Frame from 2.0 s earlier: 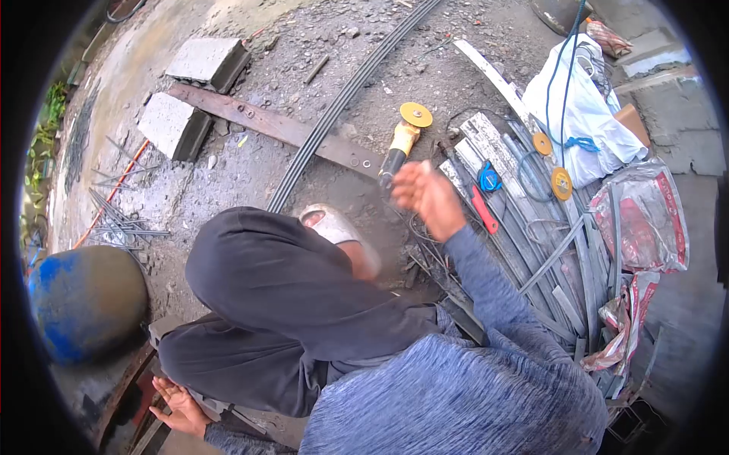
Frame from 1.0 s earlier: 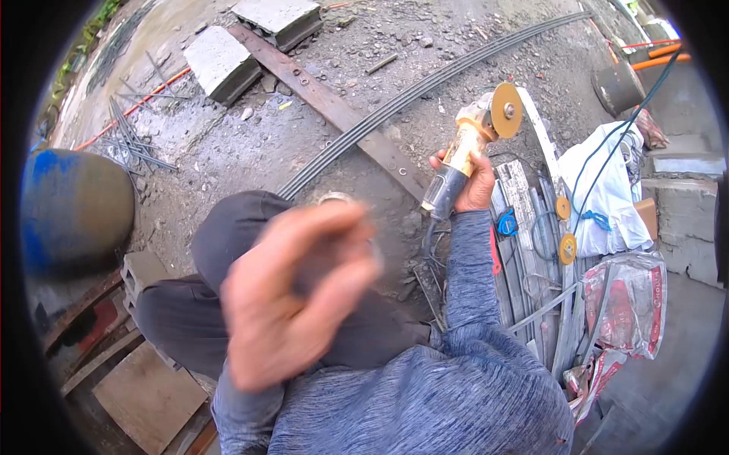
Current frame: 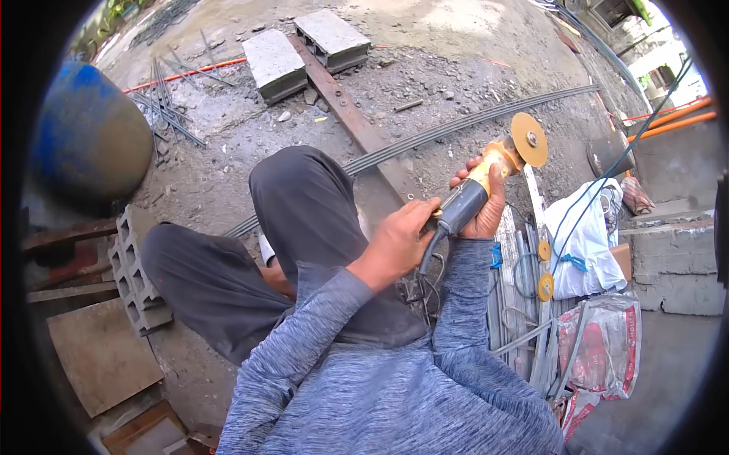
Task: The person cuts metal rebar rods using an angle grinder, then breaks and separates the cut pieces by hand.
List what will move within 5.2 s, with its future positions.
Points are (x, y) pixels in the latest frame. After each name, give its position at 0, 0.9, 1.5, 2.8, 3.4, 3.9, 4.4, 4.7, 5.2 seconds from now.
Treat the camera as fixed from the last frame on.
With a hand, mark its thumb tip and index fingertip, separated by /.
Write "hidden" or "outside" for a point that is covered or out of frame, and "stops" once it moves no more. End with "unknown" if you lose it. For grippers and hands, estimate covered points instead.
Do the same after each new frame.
yellow angle grinder: (484, 180) (477, 186) (436, 174) (397, 161) (396, 161) (395, 161) (397, 162) (400, 164) (402, 166)
bundle of long rebar rods: (382, 156) (382, 156) (382, 156) (368, 162) stops
left hand: (436, 230)/(439, 199) (420, 234)/(430, 200) (302, 148)/(284, 144) (328, 192)/(316, 184) stops
right hand: (496, 167)/(482, 158) (480, 174)/(473, 174) (423, 185)/(436, 175) (393, 174)/(403, 162) (392, 173)/(402, 161) (391, 173)/(402, 159) (392, 175)/(404, 161) (394, 178)/(406, 162) (396, 180)/(408, 166)

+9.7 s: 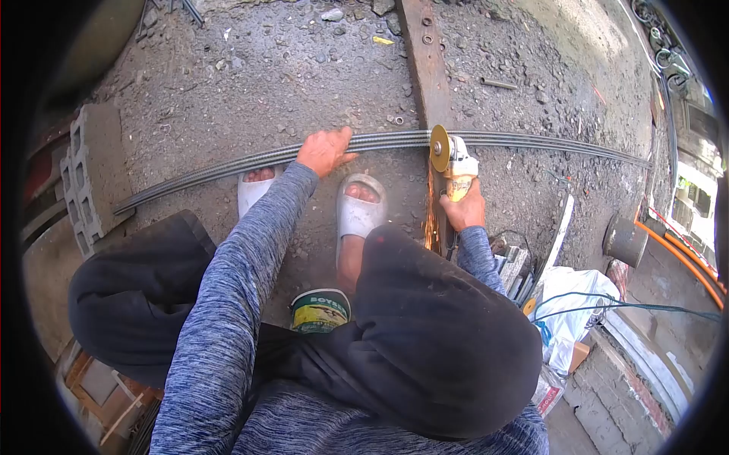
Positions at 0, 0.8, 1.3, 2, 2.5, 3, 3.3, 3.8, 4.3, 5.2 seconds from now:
yellow angle grinder: (460, 182) (460, 166) (461, 177) (460, 169) (460, 173) (460, 183) (460, 171) (460, 174) (460, 169) (461, 168)
right hand: (446, 195)/(467, 180) (446, 180)/(468, 165) (446, 192)/(467, 177) (445, 184)/(465, 172) (446, 187)/(467, 174) (446, 197)/(467, 184) (445, 185)/(466, 174) stops

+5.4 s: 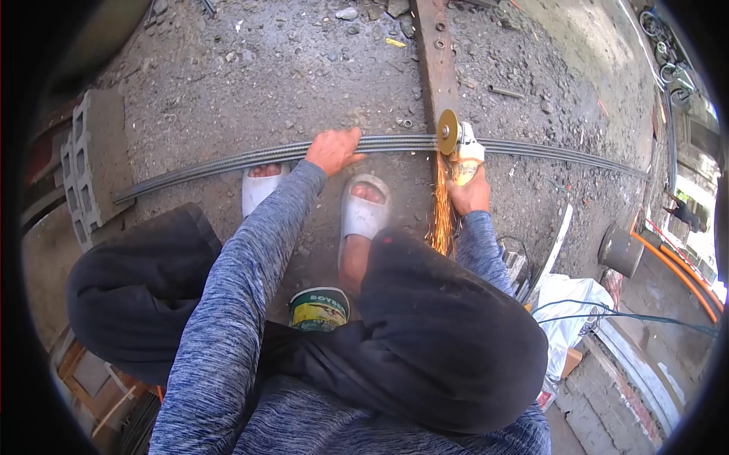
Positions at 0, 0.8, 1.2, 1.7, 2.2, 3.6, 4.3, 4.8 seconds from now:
yellow angle grinder: (466, 167) (466, 185) (466, 170) (466, 185) (466, 174) (465, 180) (466, 174) (465, 185)
right hand: (451, 182)/(471, 172) (450, 199)/(472, 184) (451, 184)/(472, 173) (450, 199)/(471, 186) (451, 188)/(472, 176) (450, 193)/(471, 179) (450, 189)/(473, 176) (449, 198)/(472, 183)

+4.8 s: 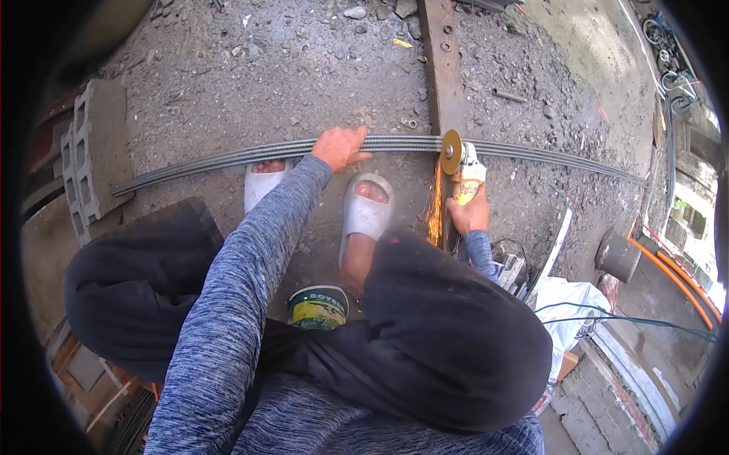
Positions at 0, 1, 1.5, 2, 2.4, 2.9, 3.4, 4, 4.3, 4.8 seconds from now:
yellow angle grinder: (468, 187) (469, 176) (469, 179) (473, 205) (508, 239) (490, 238) (486, 237) (488, 245) (477, 234) (464, 221)
left hand: (370, 155)/(356, 139) (369, 154)/(355, 139) (370, 155)/(356, 139) (370, 158)/(361, 134) (451, 258)/(447, 248) (458, 262)/(455, 245) (421, 232)/(412, 214) (388, 175)/(380, 162) (371, 183)/(359, 173) (98, 165)/(105, 151)
right hand: (452, 199)/(475, 185) (454, 191)/(475, 181) (454, 194)/(476, 182) (458, 219)/(478, 206) (511, 234)/(499, 229) (502, 234)/(493, 226) (497, 231)/(488, 226) (493, 235)/(491, 234) (480, 225)/(478, 227) (465, 212)/(462, 221)

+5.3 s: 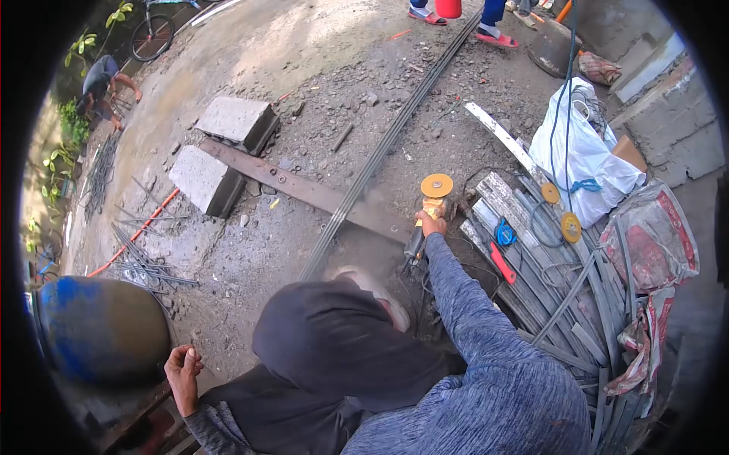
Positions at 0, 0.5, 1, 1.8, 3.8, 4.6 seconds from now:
left hand: (190, 348)/(193, 351) (195, 344)/(198, 347) (198, 342)/(200, 346) (213, 318)/(216, 322) (130, 253)/(122, 258) (284, 307)/(287, 315)
right hand: (418, 215)/(429, 221) (420, 209)/(432, 219) (421, 209)/(432, 220) (417, 214)/(426, 215) (352, 198)/(356, 186) (348, 202)/(354, 187)

